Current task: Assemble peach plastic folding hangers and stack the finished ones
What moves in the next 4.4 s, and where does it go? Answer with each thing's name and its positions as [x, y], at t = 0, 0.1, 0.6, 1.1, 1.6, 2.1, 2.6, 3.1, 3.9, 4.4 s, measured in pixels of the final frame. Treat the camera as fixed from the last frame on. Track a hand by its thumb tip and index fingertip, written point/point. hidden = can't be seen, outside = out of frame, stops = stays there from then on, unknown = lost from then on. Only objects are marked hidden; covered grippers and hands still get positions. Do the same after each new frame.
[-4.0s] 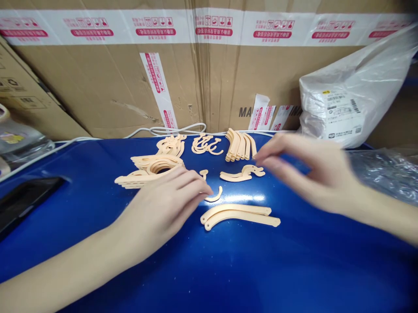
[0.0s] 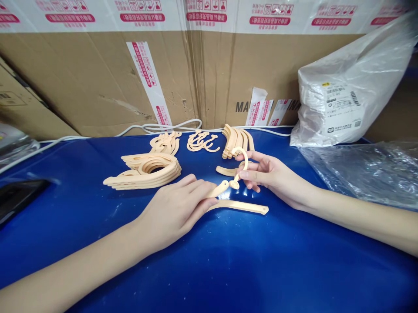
peach plastic hanger hook: [242, 163] [243, 163] [241, 165] [242, 166] [239, 167] [241, 167] [239, 167] [238, 168] [217, 149] [211, 155]
peach curved hanger arm: [212, 193] [214, 194] [217, 198] [218, 200] [217, 202] [216, 198] [214, 197] [214, 197] [208, 194] [192, 204]
left hand: [214, 200]/[214, 199] [216, 201]/[215, 198] [218, 203]/[217, 195] [219, 205]/[218, 196] [219, 205]/[219, 195] [217, 202]/[217, 193] [220, 205]/[214, 196] [220, 205]/[212, 197] [229, 183]/[221, 179] [220, 176]/[219, 187]
right hand: [238, 175]/[234, 161] [238, 175]/[234, 159] [236, 177]/[230, 161] [238, 179]/[229, 162] [236, 181]/[226, 163] [235, 181]/[228, 156] [232, 179]/[227, 152] [231, 179]/[225, 154] [229, 208]/[225, 197] [237, 198]/[226, 199]

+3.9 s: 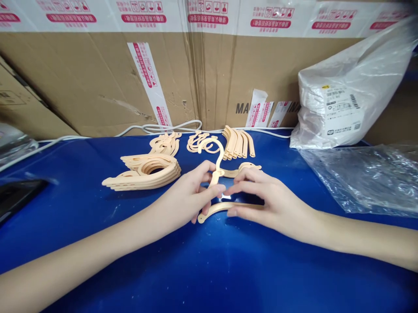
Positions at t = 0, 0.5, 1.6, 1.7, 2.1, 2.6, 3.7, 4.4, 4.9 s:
peach plastic hanger hook: [218, 151] [212, 157] [218, 163] [218, 162] [222, 167] [220, 165] [219, 160] [220, 164] [221, 167]
peach curved hanger arm: [208, 197] [192, 207] [185, 210] [185, 209] [185, 213] [186, 218] [185, 217] [185, 218] [190, 215]
peach curved hanger arm: [231, 206] [230, 200] [235, 191] [235, 190] [237, 192] [237, 195] [236, 197] [241, 198] [246, 190]
left hand: [230, 185]/[222, 181] [220, 179]/[219, 189] [221, 181]/[226, 177] [220, 180]/[225, 177] [223, 187]/[226, 186] [223, 189]/[219, 188] [223, 189]/[219, 188] [224, 191]/[221, 191] [226, 191]/[223, 192]
right hand: [229, 211]/[225, 199] [237, 201]/[226, 202] [236, 196]/[228, 189] [237, 196]/[229, 189] [237, 196]/[231, 188] [237, 200]/[231, 190] [238, 201]/[237, 197] [236, 202]/[237, 198] [237, 198]/[244, 195]

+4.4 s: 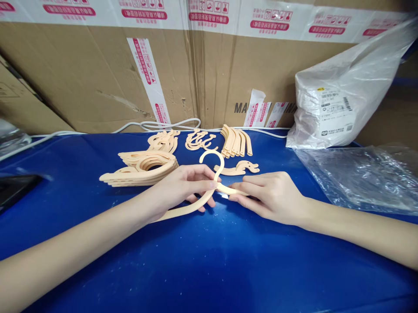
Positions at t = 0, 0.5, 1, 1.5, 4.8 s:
peach plastic hanger hook: [218, 159] [219, 164] [223, 165] [228, 170] [232, 188]
peach curved hanger arm: [184, 210] [188, 209] [206, 195] [213, 212] [230, 203]
peach curved hanger arm: [238, 192] [242, 185] [239, 163] [238, 169] [232, 183]
left hand: [222, 185]/[219, 186] [224, 185]/[221, 186] [228, 196]/[223, 200] [231, 215]/[220, 216] unknown
right hand: [233, 196]/[234, 193] [234, 193]/[241, 189] [232, 187]/[231, 172] [243, 186]/[235, 187] unknown

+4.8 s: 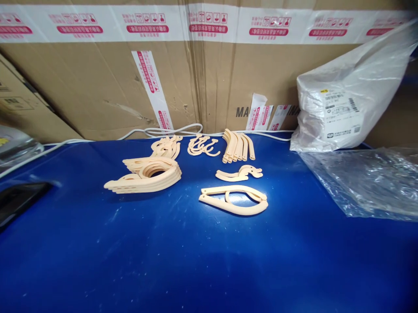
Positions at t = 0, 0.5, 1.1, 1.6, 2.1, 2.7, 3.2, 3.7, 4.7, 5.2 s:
peach plastic hanger hook: [236, 193] [236, 193] [234, 197] [232, 201] [236, 200] [235, 188] [233, 179] [243, 169] [247, 167] [247, 167]
peach curved hanger arm: [234, 208] [234, 208] [224, 205] [226, 219] [231, 219] [227, 206] [229, 205] [235, 195] [237, 201] [238, 201]
peach curved hanger arm: [235, 188] [235, 188] [224, 189] [232, 193] [236, 188] [242, 176] [242, 166] [245, 161] [247, 158] [248, 158]
peach notched hanger extension: [237, 176] [237, 176] [237, 176] [247, 172] [251, 150] [219, 174] [217, 157] [202, 163] [214, 201] [213, 202]

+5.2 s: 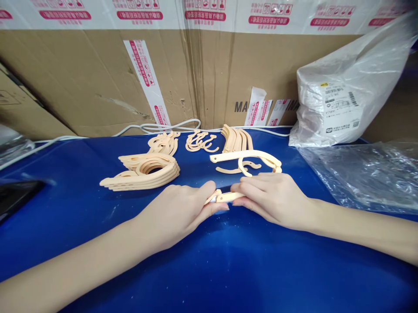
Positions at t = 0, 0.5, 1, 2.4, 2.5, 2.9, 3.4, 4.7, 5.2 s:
peach plastic hanger hook: [246, 163] [246, 166] [246, 170] [243, 173] [242, 173] [241, 173] [234, 169] [238, 163] [237, 163]
peach curved hanger arm: [236, 197] [237, 197] [236, 199] [236, 202] [237, 204] [244, 199] [245, 214] [232, 205] [232, 206]
peach curved hanger arm: [247, 154] [247, 158] [248, 162] [247, 164] [245, 164] [241, 165] [235, 160] [243, 156] [242, 154]
peach notched hanger extension: [212, 197] [213, 199] [215, 201] [159, 200] [155, 200] [151, 202] [163, 203] [209, 181] [227, 194]
left hand: [225, 202]/[202, 209] [227, 205]/[203, 207] [222, 204]/[198, 205] [224, 207]/[207, 206] [225, 206]/[210, 209] [217, 196]/[206, 205] [224, 230]/[211, 227] [227, 212]/[217, 176] [226, 209]/[227, 192]
right hand: [235, 202]/[236, 195] [236, 203]/[240, 201] [236, 205]/[244, 203] [234, 208]/[244, 208] [233, 210]/[241, 208] [247, 187]/[246, 182] [250, 169]/[236, 171] [249, 167]/[244, 165] [249, 166]/[243, 165]

